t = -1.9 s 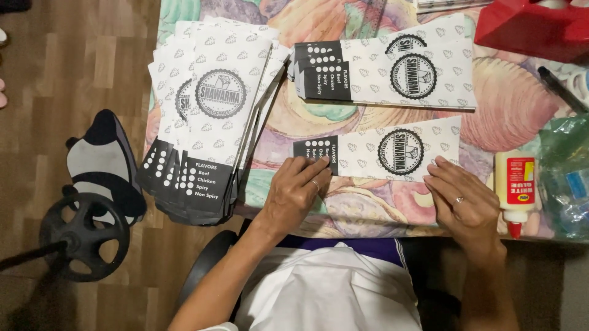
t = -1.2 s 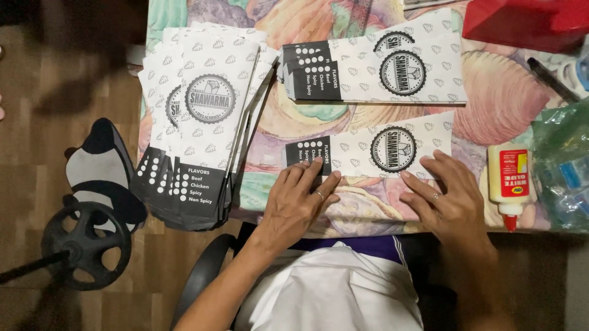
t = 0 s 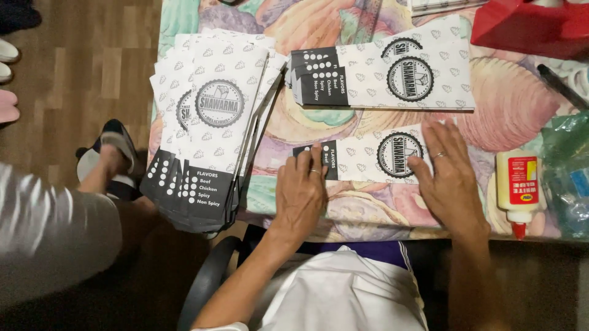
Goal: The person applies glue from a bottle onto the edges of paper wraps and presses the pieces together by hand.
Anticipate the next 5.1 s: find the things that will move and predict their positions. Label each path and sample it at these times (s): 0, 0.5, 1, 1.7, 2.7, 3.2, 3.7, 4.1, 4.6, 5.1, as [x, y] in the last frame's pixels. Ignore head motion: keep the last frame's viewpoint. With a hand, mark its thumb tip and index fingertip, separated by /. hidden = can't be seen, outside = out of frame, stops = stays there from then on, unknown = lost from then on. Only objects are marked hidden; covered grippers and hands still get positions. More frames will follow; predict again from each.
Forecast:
white glue bottle with red tip: [519, 188] [519, 188] [519, 188] [519, 188] [518, 200] [494, 193] [524, 192] [441, 191] [347, 189] [543, 196]
printed shawarma paper wrap: [377, 155] [374, 160] [369, 174] [196, 127] stops
printed shawarma paper wrap: [387, 79] [387, 79] [387, 79] [371, 123] [376, 161] [377, 161] [378, 160] [378, 160] [377, 151] [379, 156]
left hand: [323, 167]/[317, 147] [341, 182]/[338, 155] [357, 228]/[350, 189] [181, 156]/[164, 144] [329, 181]/[335, 176] [337, 166]/[332, 169] [335, 164]/[331, 167] [335, 159]/[329, 166] [331, 150]/[330, 158] [334, 155]/[323, 169]
right hand: [407, 160]/[421, 127] [357, 211]/[375, 165] [436, 173]/[460, 139] [394, 185]/[397, 152] [508, 197]/[543, 189] [484, 190]/[511, 184] [509, 188]/[548, 188] [435, 195]/[460, 189] [340, 198]/[361, 184] [529, 196]/[563, 197]

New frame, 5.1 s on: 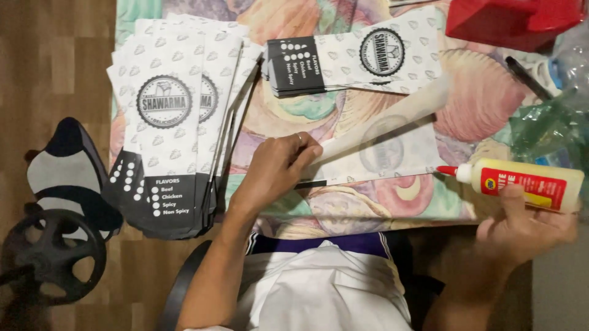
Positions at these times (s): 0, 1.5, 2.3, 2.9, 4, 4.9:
white glue bottle with red tip: [517, 182] [484, 168] stops
printed shawarma paper wrap: [364, 149] [359, 154] [359, 155] [359, 155] [357, 155] [351, 145]
left hand: [319, 149]/[307, 164] [327, 188]/[327, 180] [334, 196]/[333, 183] [341, 202]/[340, 187] [297, 180]/[280, 155] [293, 181]/[283, 154]
right hand: [504, 182]/[534, 182] [408, 173]/[406, 169] [399, 180]/[396, 171] [358, 168]/[359, 161] [402, 137]/[421, 102] [374, 136]/[388, 102]

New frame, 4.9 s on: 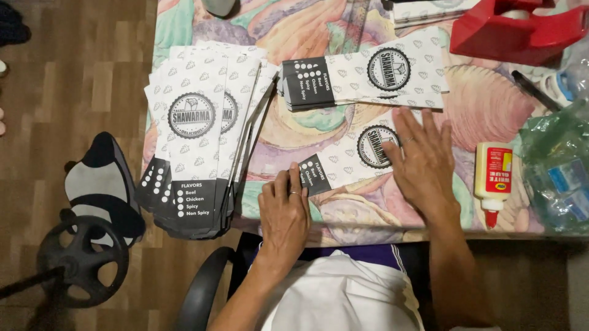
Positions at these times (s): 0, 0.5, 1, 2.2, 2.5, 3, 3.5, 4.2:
printed shawarma paper wrap: [359, 155] [360, 157] [363, 186] [193, 138] stops
printed shawarma paper wrap: [364, 74] [364, 74] [364, 74] [363, 79] [363, 79] [362, 78] [363, 147] [356, 166]
left hand: [304, 189]/[294, 164] [292, 199]/[285, 170] [348, 233]/[351, 189] [209, 166]/[203, 161] [215, 165]/[212, 160] [215, 168]/[213, 163] [231, 174]/[228, 167] [340, 192]/[337, 181]
right hand: [380, 147]/[395, 116] [385, 194]/[417, 158] [421, 125]/[429, 95] [354, 104]/[357, 99] [342, 105]/[344, 94] [335, 98]/[335, 96] [351, 166]/[351, 164] [479, 185]/[515, 167]

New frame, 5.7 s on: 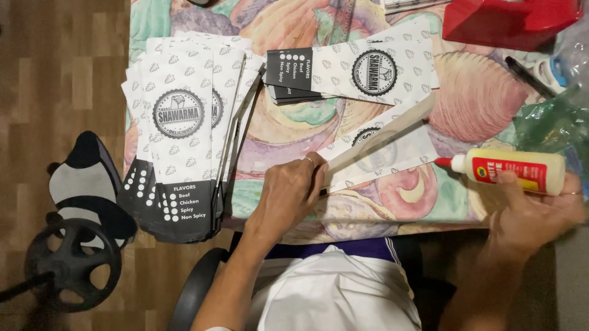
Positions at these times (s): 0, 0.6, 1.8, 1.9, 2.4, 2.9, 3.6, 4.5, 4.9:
white glue bottle with red tip: [508, 170] [448, 170] [519, 167] [515, 167] [496, 162] [491, 166] stops
printed shawarma paper wrap: [359, 156] [357, 152] [356, 150] [359, 150] [356, 157] [360, 155] [354, 161] [174, 135] [178, 136]
left hand: [320, 166]/[318, 170] [318, 160]/[313, 165] [315, 156]/[309, 167] [317, 158]/[312, 166] [347, 203]/[333, 177] [350, 214]/[345, 176] [357, 220]/[347, 175] [197, 155]/[182, 146] [289, 149]/[284, 137]
right hand: [500, 164]/[538, 166] [443, 170]/[472, 170] [518, 158]/[549, 168] [509, 162]/[542, 169] [500, 150]/[533, 139] [352, 221]/[365, 170] [412, 183]/[441, 144] [381, 139]/[385, 114] [354, 124]/[358, 85]

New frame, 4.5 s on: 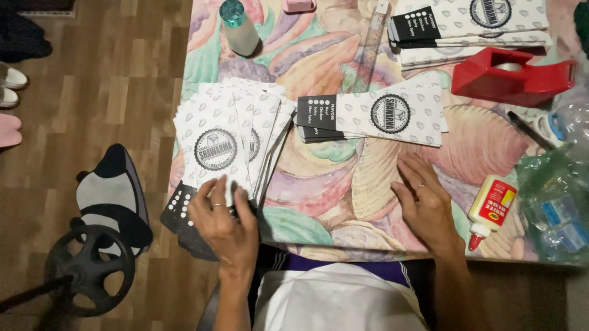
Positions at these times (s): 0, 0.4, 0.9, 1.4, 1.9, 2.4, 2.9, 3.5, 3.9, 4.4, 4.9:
white glue bottle with red tip: [491, 208] [491, 208] [492, 207] [535, 220] [463, 209] [535, 216] [473, 206] [366, 198] [436, 220] [425, 229] [444, 224]
printed shawarma paper wrap: [370, 113] [375, 118] [386, 173] [385, 174] [386, 176] [390, 177] [386, 173] [390, 165] [384, 175] stops
left hand: [237, 186]/[227, 178] [316, 185]/[312, 175] [366, 199]/[367, 180] [352, 194]/[359, 187] [354, 177]/[354, 181] [357, 176]/[356, 177] [355, 171]/[351, 179] [355, 167]/[354, 172] [365, 187]/[360, 184] [370, 212]/[373, 187] [369, 230]/[375, 193]
right hand: [394, 179]/[398, 159] [370, 164]/[375, 131] [488, 212]/[515, 199] [519, 220]/[545, 209] [456, 212]/[480, 206] [529, 214]/[561, 213] [467, 207]/[492, 198] [357, 205]/[375, 196] [453, 219]/[439, 196] [438, 221]/[428, 195] [459, 216]/[445, 195]

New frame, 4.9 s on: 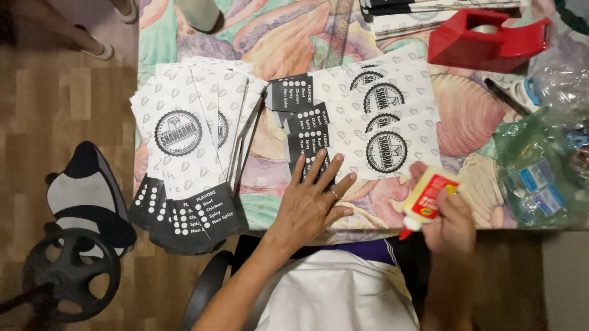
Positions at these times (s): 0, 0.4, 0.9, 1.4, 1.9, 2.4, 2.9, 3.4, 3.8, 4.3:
white glue bottle with red tip: [428, 199] [466, 167] [467, 171] [468, 175] [469, 169] [513, 185] [453, 180] [493, 178] [410, 181] [338, 185]
printed shawarma paper wrap: [364, 154] [357, 192] [359, 202] [206, 154] stops
printed shawarma paper wrap: hidden [366, 138] [366, 138] [362, 147] [360, 165] [360, 162] [361, 161] [364, 161] [358, 158] [362, 152]
left hand: [352, 211]/[357, 172] [327, 227]/[335, 220] [343, 238]/[353, 207] [194, 179]/[170, 164] [344, 193]/[342, 173] [327, 185]/[341, 175] [335, 161]/[327, 168] [333, 158]/[324, 165] [331, 152]/[324, 160] [332, 148]/[331, 155]
right hand: [442, 190]/[428, 170] [464, 162]/[488, 142] [428, 151]/[435, 131] [373, 191]/[379, 159] [467, 183]/[494, 162] [500, 187]/[526, 176] [444, 183]/[466, 174] [484, 177]/[511, 173] [406, 184]/[423, 178] [343, 191]/[359, 179]

